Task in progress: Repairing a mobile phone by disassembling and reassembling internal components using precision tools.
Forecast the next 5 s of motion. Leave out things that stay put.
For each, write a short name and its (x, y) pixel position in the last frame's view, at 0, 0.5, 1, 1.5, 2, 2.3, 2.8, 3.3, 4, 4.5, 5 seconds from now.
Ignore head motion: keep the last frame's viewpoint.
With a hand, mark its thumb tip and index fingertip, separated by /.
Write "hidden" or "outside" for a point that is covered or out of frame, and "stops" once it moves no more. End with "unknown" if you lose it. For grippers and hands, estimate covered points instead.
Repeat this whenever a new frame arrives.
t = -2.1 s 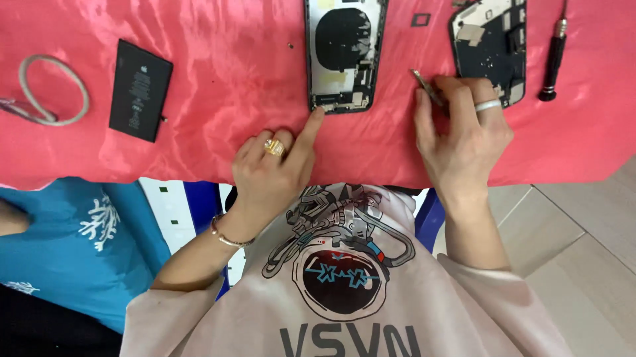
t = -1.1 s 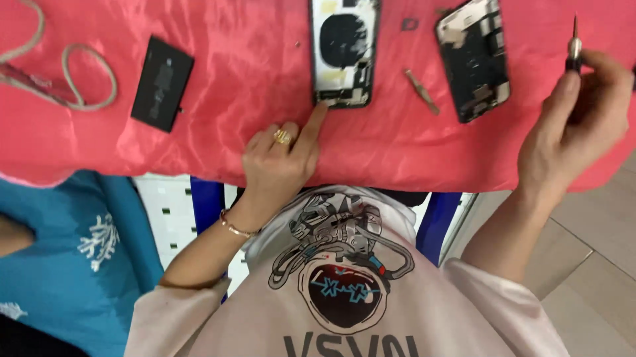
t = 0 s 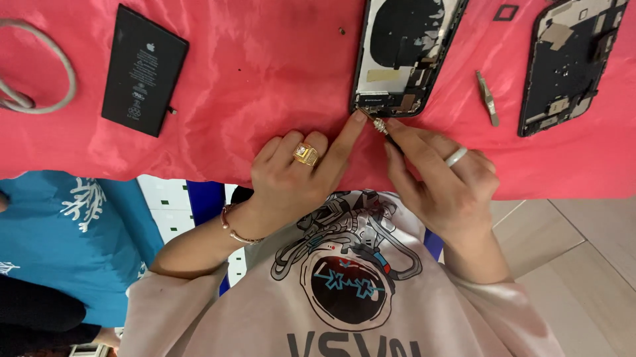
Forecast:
black precision screwdriver: (394, 142) (394, 139) (393, 140) (390, 141) (381, 128) (398, 128) (430, 129) (440, 133) (435, 126) (439, 130) (481, 143)
left hand: (341, 140)/(359, 113) (337, 138)/(361, 112) (336, 137)/(358, 114) (330, 143)/(355, 117) (318, 148)/(354, 123) (313, 155)/(343, 135) (320, 153)/(350, 130) (342, 141)/(369, 118) (328, 146)/(373, 122) (331, 147)/(372, 120) (342, 148)/(365, 130)
right hand: (394, 141)/(393, 128) (395, 140)/(392, 125) (394, 139)/(391, 127) (393, 142)/(389, 123) (379, 148)/(399, 150) (405, 151)/(399, 154) (419, 147)/(408, 123) (436, 132)/(441, 111) (430, 125)/(435, 107) (437, 133)/(444, 113) (476, 149)/(487, 129)

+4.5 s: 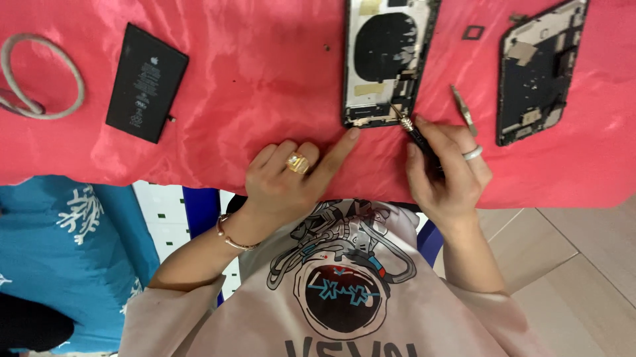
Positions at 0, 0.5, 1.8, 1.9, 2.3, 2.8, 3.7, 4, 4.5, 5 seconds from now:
metal tweezers: (464, 110) (464, 110) (464, 110) (464, 110) (464, 110) (464, 110) (428, 179) (396, 168) (396, 164) (394, 163)
black precision screwdriver: (418, 140) (448, 145) (437, 150) (437, 150) (426, 143) stops
left hand: (316, 153)/(354, 129) (327, 155)/(347, 138) (398, 106)/(377, 102) (399, 110)/(388, 101) (387, 144)/(388, 152) (388, 173)/(376, 169) (420, 212)/(401, 188) (425, 204)/(403, 189) (423, 202)/(411, 193) (421, 205)/(411, 193)
right hand: (415, 142)/(420, 123) (451, 156)/(460, 137) (460, 177)/(462, 162) (460, 176)/(465, 162) (452, 170)/(459, 152) (449, 170)/(460, 153) (444, 208)/(447, 185) (425, 212)/(428, 194) stops

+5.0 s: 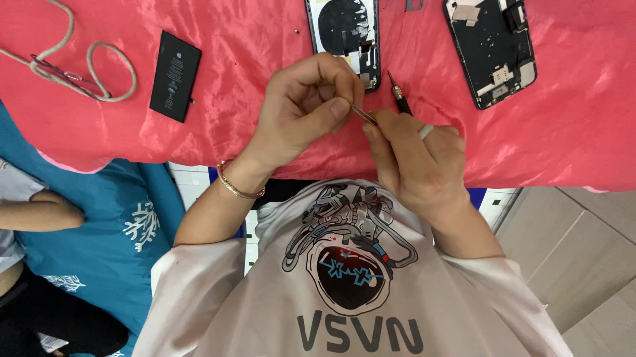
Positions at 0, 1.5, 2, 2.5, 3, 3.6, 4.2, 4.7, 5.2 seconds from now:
metal tweezers: (370, 118) (403, 48) (401, 111) (382, 144) (385, 147) (390, 144) (397, 139) (415, 129) (470, 135)
open phone housing with round black coil: (345, 22) (364, 3) (399, 27) (434, 65) (441, 75) (441, 75) (437, 75) (432, 76) (437, 92)
left hand: (348, 100)/(347, 100) (341, 81)/(327, 21) (328, 115)/(339, 50) (336, 159)/(353, 90) (345, 176)/(364, 93) (337, 175)/(355, 94) (336, 164)/(356, 85) (341, 148)/(359, 78) (341, 153)/(363, 86)
right hand: (370, 125)/(375, 119) (408, 58)/(389, 79) (392, 123)/(389, 130) (367, 161)/(368, 157) (376, 162)/(374, 152) (378, 158)/(373, 144) (375, 153)/(370, 140) (389, 145)/(385, 118) (437, 133)/(454, 114)

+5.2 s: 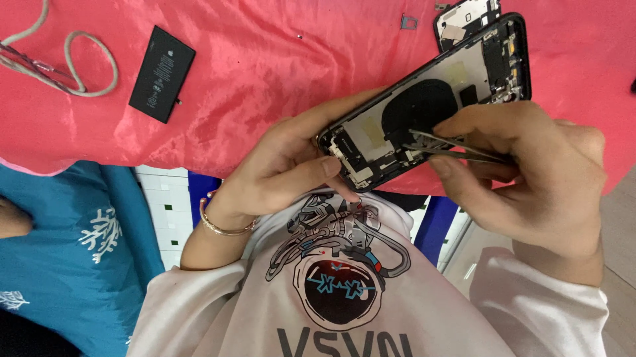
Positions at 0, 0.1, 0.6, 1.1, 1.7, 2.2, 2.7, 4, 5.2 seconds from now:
metal tweezers: (459, 149) (471, 147) (607, 118) (602, 115) (577, 85) (576, 52) (580, 55) (464, 99) (502, 103)
open phone housing with round black coil: (425, 107) (429, 108) (435, 125) (439, 146) (430, 125) (339, 44) (303, 30) outside (355, 57)
left hand: (344, 162)/(365, 98) (342, 163)/(369, 101) (345, 167)/(376, 103) (348, 167)/(390, 111) (341, 154)/(379, 97) (271, 90)/(282, 30) (245, 82)/(253, 20) (234, 54)/(217, 1) (322, 120)/(322, 97)
right hand: (434, 146)/(451, 129) (452, 142)/(467, 125) (560, 122)/(574, 100) (564, 125)/(577, 87) (541, 82)/(553, 64) (550, 40)/(562, 34) (555, 49)/(556, 46) (459, 96)/(458, 87) (472, 101)/(484, 120)

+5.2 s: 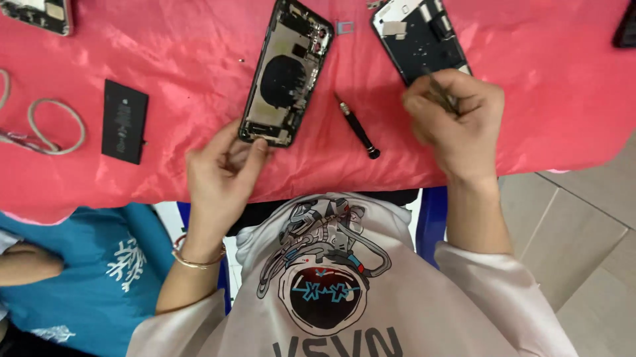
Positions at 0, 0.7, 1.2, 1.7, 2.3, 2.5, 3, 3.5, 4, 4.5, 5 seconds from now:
metal tweezers: (440, 95) (380, 160) (385, 184) (386, 201) (395, 224) (389, 225) (374, 228) (342, 252) (335, 254) (330, 250) (330, 233)
left hand: (264, 143)/(262, 120) (327, 198)/(323, 186) (325, 202)/(320, 196) (325, 218)/(304, 219) (310, 220)/(301, 208) (316, 211)/(301, 206) (299, 242)/(290, 232) (305, 259)/(296, 248) (307, 259)/(298, 250) (308, 248)/(308, 239) (311, 228)/(306, 220)
right hand: (412, 98)/(426, 116) (346, 182)/(349, 169) (342, 195)/(341, 181) (344, 215)/(330, 202) (360, 247)/(328, 204) (365, 259)/(322, 207) (353, 236)/(353, 219) (338, 259)/(332, 226) (332, 264)/(338, 241) (334, 258)/(337, 236) (331, 242)/(334, 221)

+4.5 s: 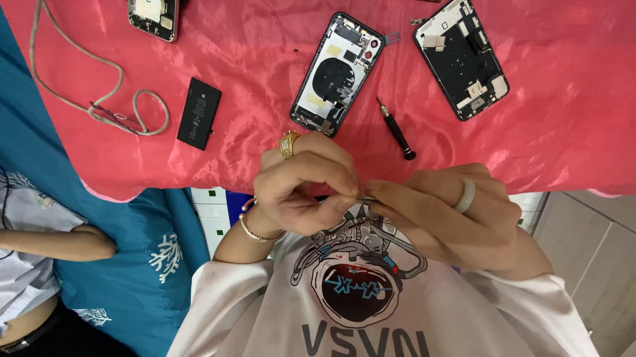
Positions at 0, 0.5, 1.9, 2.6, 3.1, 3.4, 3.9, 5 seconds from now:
metal tweezers: (370, 200) (371, 185) (366, 168) (374, 184) (375, 183) (375, 184) (375, 180) (347, 42)
open phone housing with round black coil: (337, 75) (337, 75) (337, 75) (337, 75) (337, 75) (337, 75) (337, 75) (320, 81)
left hand: (352, 191)/(352, 185) (355, 176)/(351, 171) (358, 165)/(360, 159) (356, 173)/(356, 162) (363, 182)/(363, 174) (363, 183)/(363, 176) (363, 179)/(360, 172) (309, 125)/(279, 110)
right hand: (372, 210)/(377, 186) (371, 194)/(375, 173) (393, 179)/(380, 159) (378, 188)/(380, 167) (379, 186)/(386, 168) (383, 186)/(387, 171) (390, 182)/(387, 167) (315, 38)/(315, 42)

